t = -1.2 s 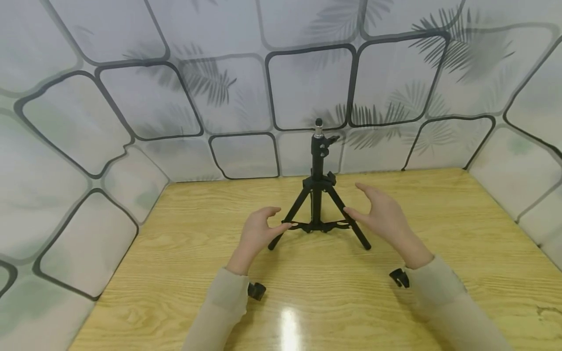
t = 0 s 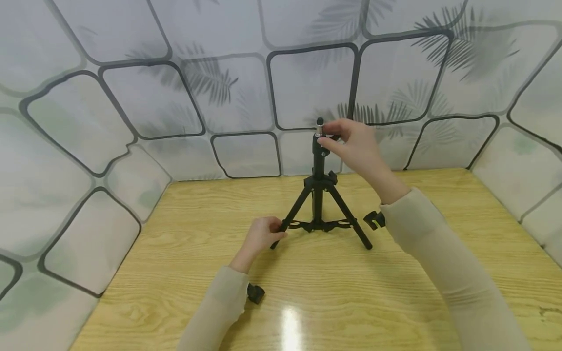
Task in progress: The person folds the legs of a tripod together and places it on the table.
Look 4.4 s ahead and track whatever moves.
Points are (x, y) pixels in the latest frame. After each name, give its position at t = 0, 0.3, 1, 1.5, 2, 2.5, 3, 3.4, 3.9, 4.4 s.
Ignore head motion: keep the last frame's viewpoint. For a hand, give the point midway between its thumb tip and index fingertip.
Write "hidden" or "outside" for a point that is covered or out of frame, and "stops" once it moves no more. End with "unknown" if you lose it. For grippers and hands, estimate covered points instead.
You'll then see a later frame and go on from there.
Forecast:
left hand: (286, 230) (287, 228) (295, 222) (297, 217) (301, 213) (304, 210) (310, 206) stops
right hand: (320, 135) (320, 137) (320, 138) (320, 138) (320, 137) (319, 137) (320, 137) (321, 136) (334, 168) (333, 196)

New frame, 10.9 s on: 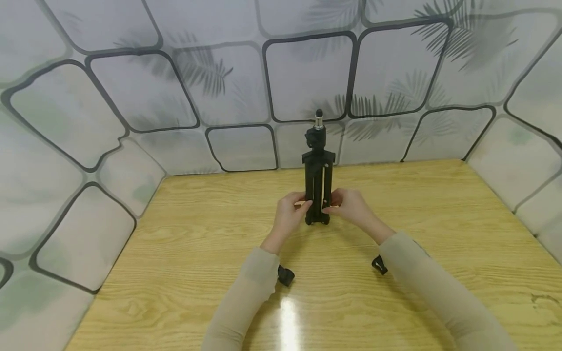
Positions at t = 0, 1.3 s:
left hand: (311, 197) (300, 125)
right hand: (324, 205) (335, 209)

